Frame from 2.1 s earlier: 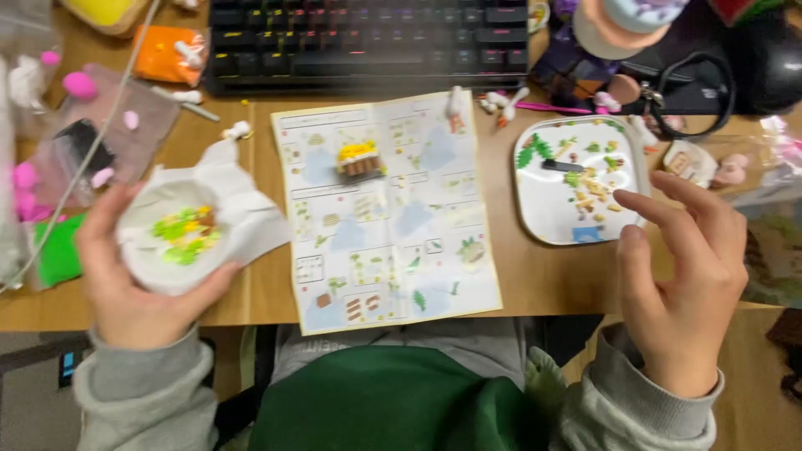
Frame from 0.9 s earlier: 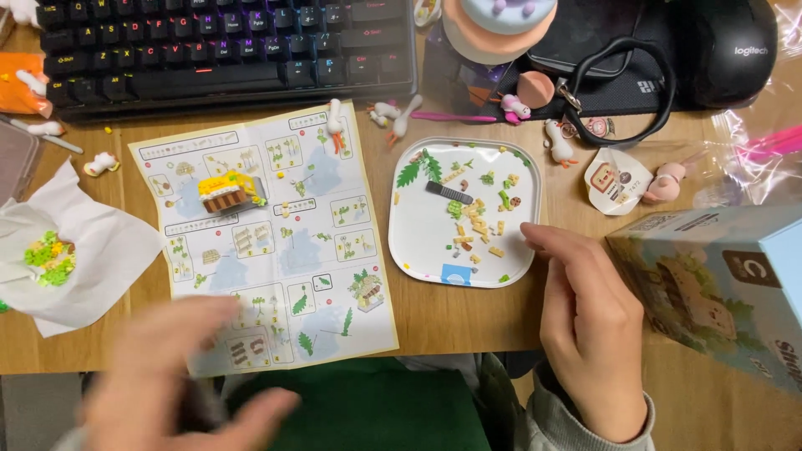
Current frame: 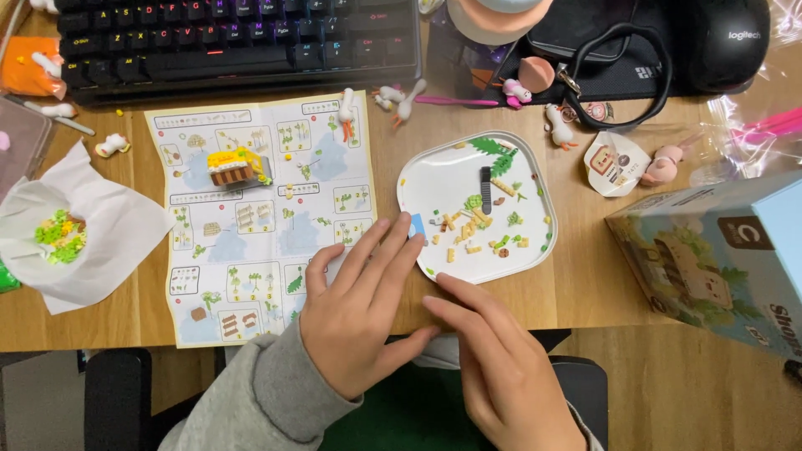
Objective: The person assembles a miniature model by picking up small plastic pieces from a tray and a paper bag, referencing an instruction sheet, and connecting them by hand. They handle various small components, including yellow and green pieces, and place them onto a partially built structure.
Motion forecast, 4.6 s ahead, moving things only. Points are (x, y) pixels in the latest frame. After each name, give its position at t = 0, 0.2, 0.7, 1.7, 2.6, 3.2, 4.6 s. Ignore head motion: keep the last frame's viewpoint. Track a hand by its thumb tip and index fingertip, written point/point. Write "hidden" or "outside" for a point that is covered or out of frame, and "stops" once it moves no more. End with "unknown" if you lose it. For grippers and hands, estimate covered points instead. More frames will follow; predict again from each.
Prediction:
left hand: (444, 316)/(421, 240) (447, 326)/(411, 240) (448, 329)/(412, 249) (409, 380)/(355, 264) (177, 157)/(129, 115) (182, 159)/(128, 127) (170, 154)/(117, 126)
right hand: (472, 336)/(434, 300) (494, 319)/(475, 284) (517, 271)/(524, 252) (496, 277)/(508, 260) (233, 195)/(219, 126) (242, 184)/(227, 142) (247, 187)/(235, 148)

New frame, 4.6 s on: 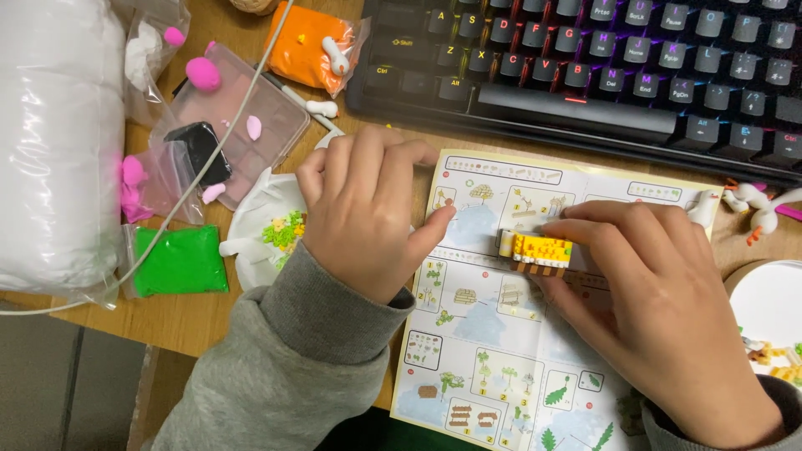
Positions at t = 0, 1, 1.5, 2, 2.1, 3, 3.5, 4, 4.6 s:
left hand: (448, 204)/(422, 167) (418, 173)/(407, 164) (370, 305)/(366, 292) (501, 407)/(512, 337) (503, 406)/(512, 336) (502, 405)/(509, 330) (512, 421)/(514, 342) (502, 421)/(494, 345) (501, 419)/(493, 346)
right hand: (544, 275)/(551, 228) outside outside outside outside outside outside (606, 300)/(613, 289) (593, 307)/(605, 293)

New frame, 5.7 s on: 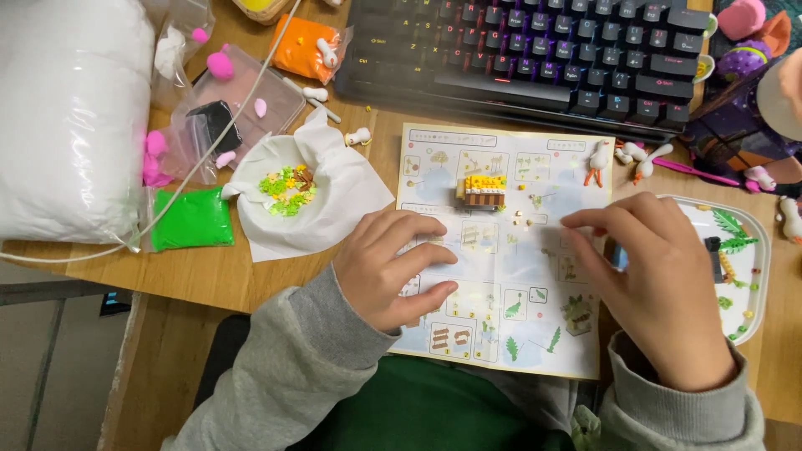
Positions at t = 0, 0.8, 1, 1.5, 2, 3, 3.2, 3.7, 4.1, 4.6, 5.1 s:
tissue-lined bowl of small green and yellow pieces: (287, 189) (287, 189) (287, 189) (287, 188) (338, 249) (410, 299) (407, 299) (401, 300) (396, 304) (398, 291) (357, 267)
left hand: (456, 279)/(448, 262) (394, 234)/(356, 199) (369, 230)/(257, 166) (336, 212)/(237, 161) (379, 299)/(278, 225) (431, 358)/(386, 275) (431, 357)/(382, 276) (426, 352)/(379, 272) (420, 354)/(376, 272) (419, 349)/(372, 260) (378, 317)/(306, 241)
right hand: (574, 236)/(573, 221) (762, 304)/(759, 290) (734, 281)/(726, 264) (723, 304)/(712, 290) (635, 314)/(628, 300) (428, 302)/(419, 299) (427, 297)/(424, 287) (413, 285)/(417, 287) (404, 283)/(423, 291) (407, 294)/(419, 290) (518, 239)/(526, 232)

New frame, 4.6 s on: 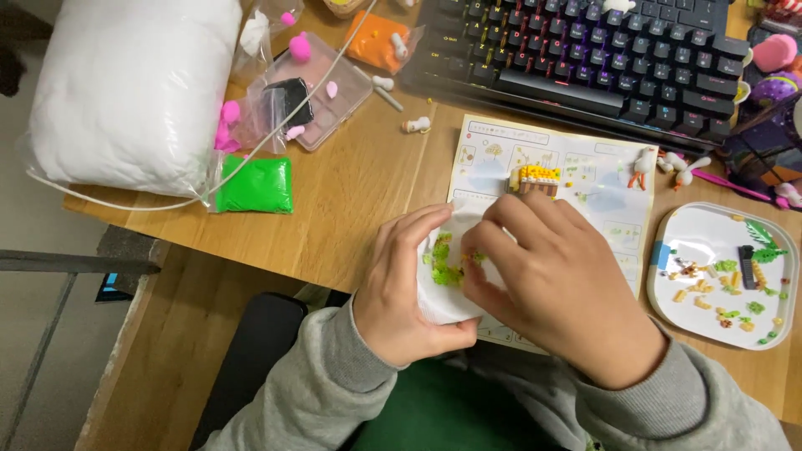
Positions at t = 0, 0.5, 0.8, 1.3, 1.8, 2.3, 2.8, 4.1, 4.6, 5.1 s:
tissue-lined bowl of small green and yellow pieces: (449, 261) (408, 236) (410, 237) (446, 257) (453, 275) (432, 271) (433, 273) (364, 183) (354, 173) (356, 168)
left hand: (472, 310)/(444, 213) (432, 279)/(381, 193) (432, 280)/(380, 195) (463, 301)/(428, 217) (474, 314)/(462, 229) (462, 313)/(438, 222) (463, 319)/(440, 225) (394, 217)/(336, 145) (394, 211)/(332, 141) (502, 244)/(495, 204)
right hand: (469, 252)/(483, 247) (567, 221)/(574, 215) (565, 216)/(571, 207) (486, 269)/(482, 251) (470, 272)/(481, 274) (456, 263)/(463, 270) (454, 265)/(471, 265) (604, 220)/(599, 197) (595, 210)/(589, 185) (560, 200)/(560, 174)

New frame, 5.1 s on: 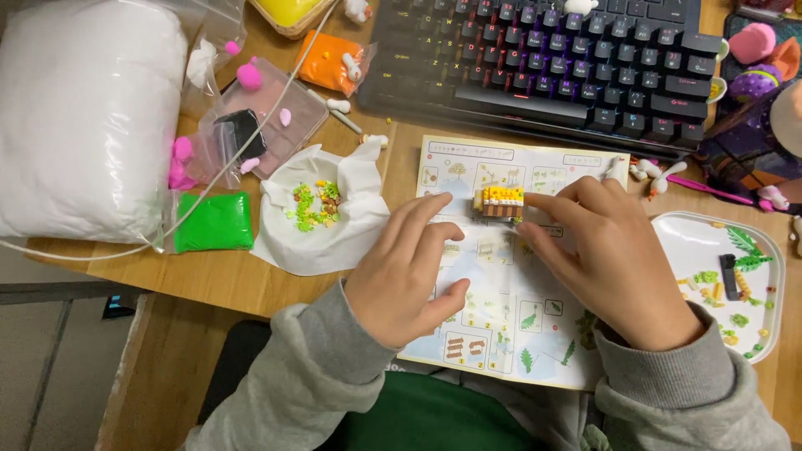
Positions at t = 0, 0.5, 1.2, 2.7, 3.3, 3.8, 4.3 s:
small round brown piece: hidden hidden hidden (720, 337) (725, 319) (551, 250) (547, 246)
left hand: (465, 279)/(455, 239) (458, 269)/(457, 255) (456, 268)/(459, 255) (353, 234)/(316, 200) (427, 250)/(414, 235) (478, 270)/(478, 265) (476, 267)/(475, 265)
right hand: (524, 229)/(524, 200) (521, 224)/(525, 201) (517, 226)/(521, 203) (742, 358)/(741, 340) (737, 325)/(746, 324) (559, 256)/(566, 249) (602, 252)/(604, 245)

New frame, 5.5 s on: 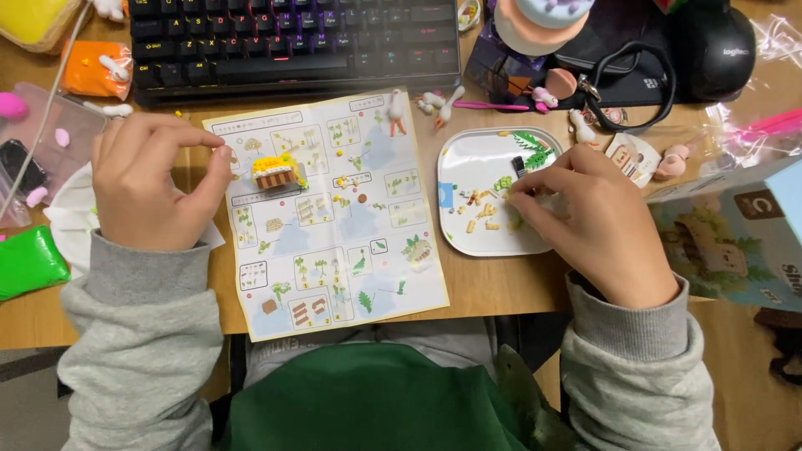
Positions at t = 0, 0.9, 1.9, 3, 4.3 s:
tissue-lined bowl of small green and yellow pieces: (80, 225) (80, 225) (80, 225) (80, 225) (119, 220)
left hand: (219, 143)/(211, 147) (200, 172)/(194, 181) (189, 172)/(186, 176) (185, 194)/(182, 196) (172, 213)/(62, 192)
right hand: (516, 201)/(519, 188) (367, 171)/(384, 172) (551, 169)/(548, 154) (558, 201)/(553, 196) (601, 216)/(556, 210)

